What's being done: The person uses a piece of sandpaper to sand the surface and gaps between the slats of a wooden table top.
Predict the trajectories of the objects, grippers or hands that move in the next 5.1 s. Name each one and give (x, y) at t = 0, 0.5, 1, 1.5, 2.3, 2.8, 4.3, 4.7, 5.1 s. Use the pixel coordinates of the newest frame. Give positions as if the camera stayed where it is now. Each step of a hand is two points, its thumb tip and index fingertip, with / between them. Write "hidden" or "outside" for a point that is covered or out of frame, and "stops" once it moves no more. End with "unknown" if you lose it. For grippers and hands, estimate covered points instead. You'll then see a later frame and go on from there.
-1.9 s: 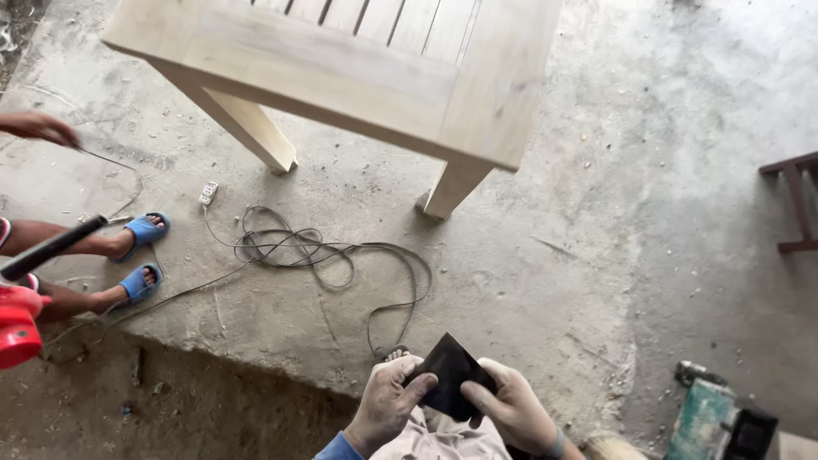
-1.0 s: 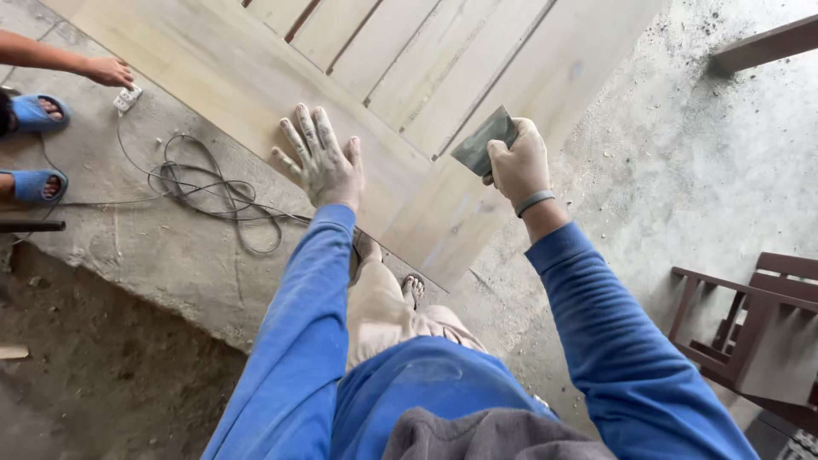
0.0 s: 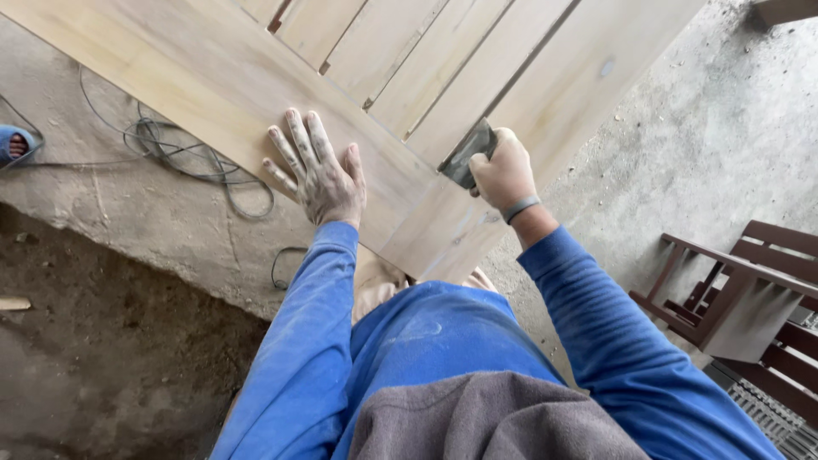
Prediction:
dark flat sanding scraper: (469, 156) (466, 165) (463, 161) (467, 159) (467, 162) (458, 127) (427, 130) (441, 119) (425, 128)
left hand: (353, 152)/(308, 122) (352, 153)/(308, 125) (352, 156)/(308, 125) (350, 155)/(306, 126) (353, 154)/(309, 126) (334, 134)/(290, 100) (317, 121)/(270, 88) stops
right hand: (477, 153)/(480, 143) (473, 165)/(473, 152) (469, 159)/(469, 149) (477, 158)/(478, 140) (476, 165)/(482, 146) (469, 129)/(471, 102) (433, 131)/(429, 118) (447, 116)/(444, 103) (434, 126)/(426, 122)

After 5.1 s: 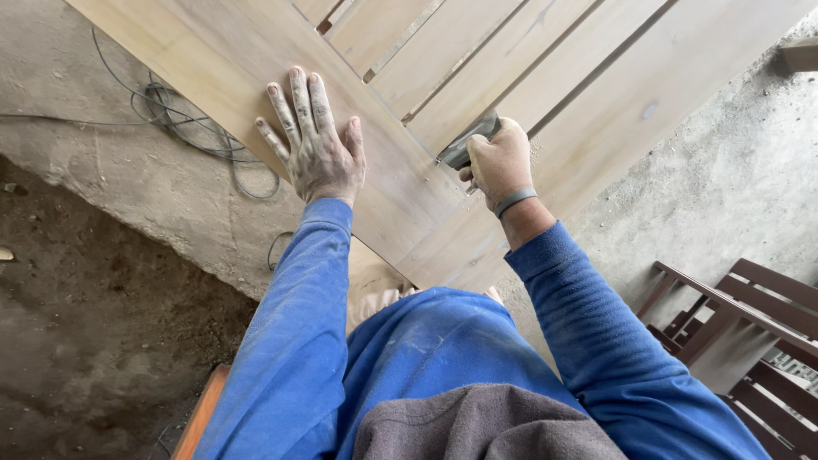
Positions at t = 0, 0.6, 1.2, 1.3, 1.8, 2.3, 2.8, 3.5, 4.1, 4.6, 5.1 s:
dark flat sanding scraper: (468, 142) (462, 143) (492, 139) (495, 141) (449, 98) (436, 94) (402, 28) (393, 33) outside outside outside
left hand: (354, 117)/(310, 76) (355, 115)/(311, 71) (358, 116)/(309, 71) (365, 119)/(311, 72) (311, 33)/outside outside outside outside outside outside outside
right hand: (478, 141)/(469, 135) (468, 144)/(462, 139) (500, 140)/(496, 128) (505, 146)/(502, 125) (458, 103)/(471, 67) (442, 92)/(453, 72) (406, 28)/outside (393, 29)/(401, 13) outside outside outside

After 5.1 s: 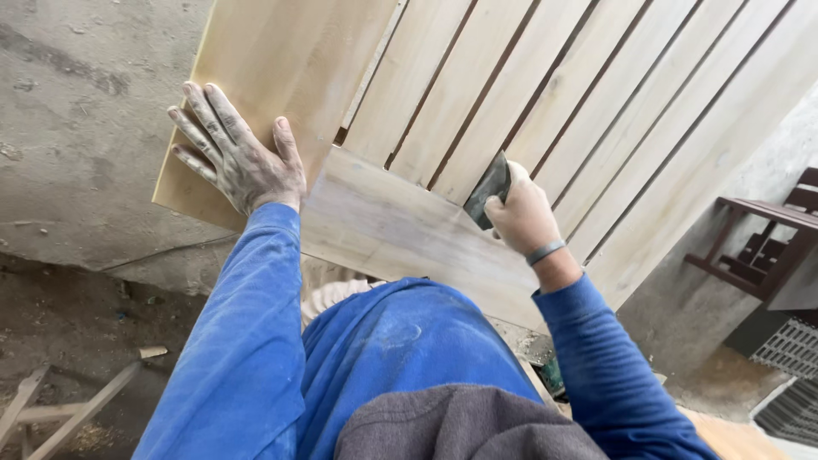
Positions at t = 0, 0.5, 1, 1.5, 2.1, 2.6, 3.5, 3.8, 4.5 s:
dark flat sanding scraper: (488, 190) (460, 161) (443, 134) (401, 140) (418, 120) (367, 78) (475, 170) (583, 343) (657, 381)
left hand: (281, 114)/(207, 87) (278, 115)/(206, 87) (288, 117)/(218, 81) (293, 122)/(228, 73) (292, 117)/(235, 62) (281, 108)/(237, 43) (313, 155)/(330, 123) (394, 207)/(372, 160) (583, 250)/(586, 209)
right hand: (495, 197)/(497, 166) (465, 166)/(472, 130) (450, 140)/(465, 92) (412, 144)/(415, 120) (425, 125)/(431, 88) (374, 88)/(387, 36) (481, 182)/(501, 142) (585, 349)/(596, 328) (662, 387)/(659, 382)

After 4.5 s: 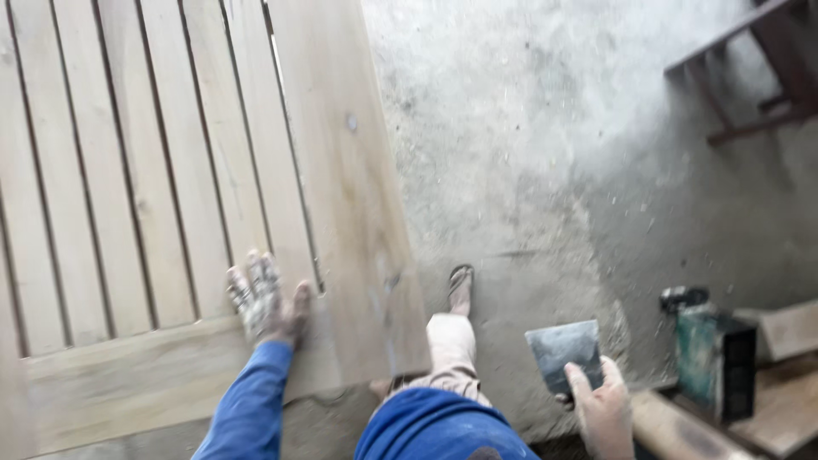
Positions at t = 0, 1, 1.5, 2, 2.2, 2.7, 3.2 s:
dark flat sanding scraper: (566, 356) outside outside (213, 72) (225, 70) (220, 32) (228, 40)
left hand: (306, 285)/(263, 255) (311, 189)/(285, 226) (315, 176)/(295, 218) (315, 142)/(319, 187) (309, 104)/(319, 151) (304, 101)/(315, 143) (305, 101)/(318, 144)
right hand: (572, 361)/(576, 355) outside outside (198, 59)/(194, 69) (208, 64)/(205, 64) (197, 16)/(198, 21) (203, 21)/(204, 22)

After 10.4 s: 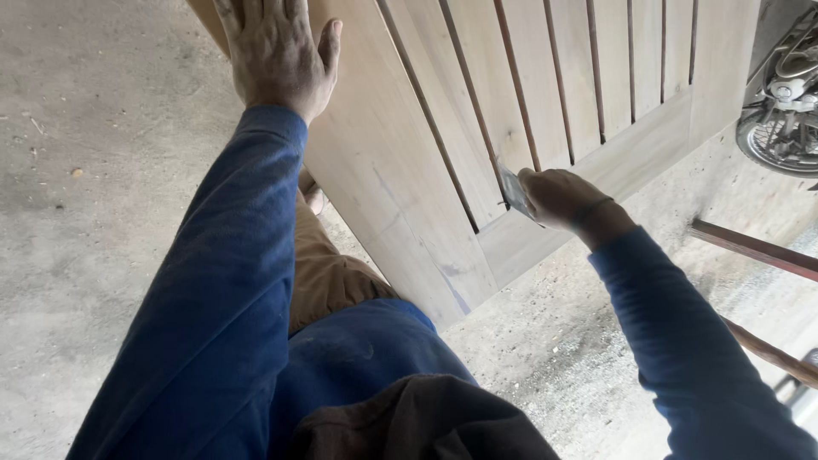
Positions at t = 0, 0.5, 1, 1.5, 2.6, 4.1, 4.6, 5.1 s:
dark flat sanding scraper: (514, 189) (510, 190) (502, 186) (506, 174) (551, 171) (556, 315) (601, 314) (640, 185)
right hand: (532, 195)/(531, 185) (523, 195)/(526, 190) (519, 195)/(516, 192) (522, 181)/(520, 182) (569, 193)/(567, 189) (556, 329)/(557, 318) (617, 320)/(606, 317) (634, 204)/(623, 201)

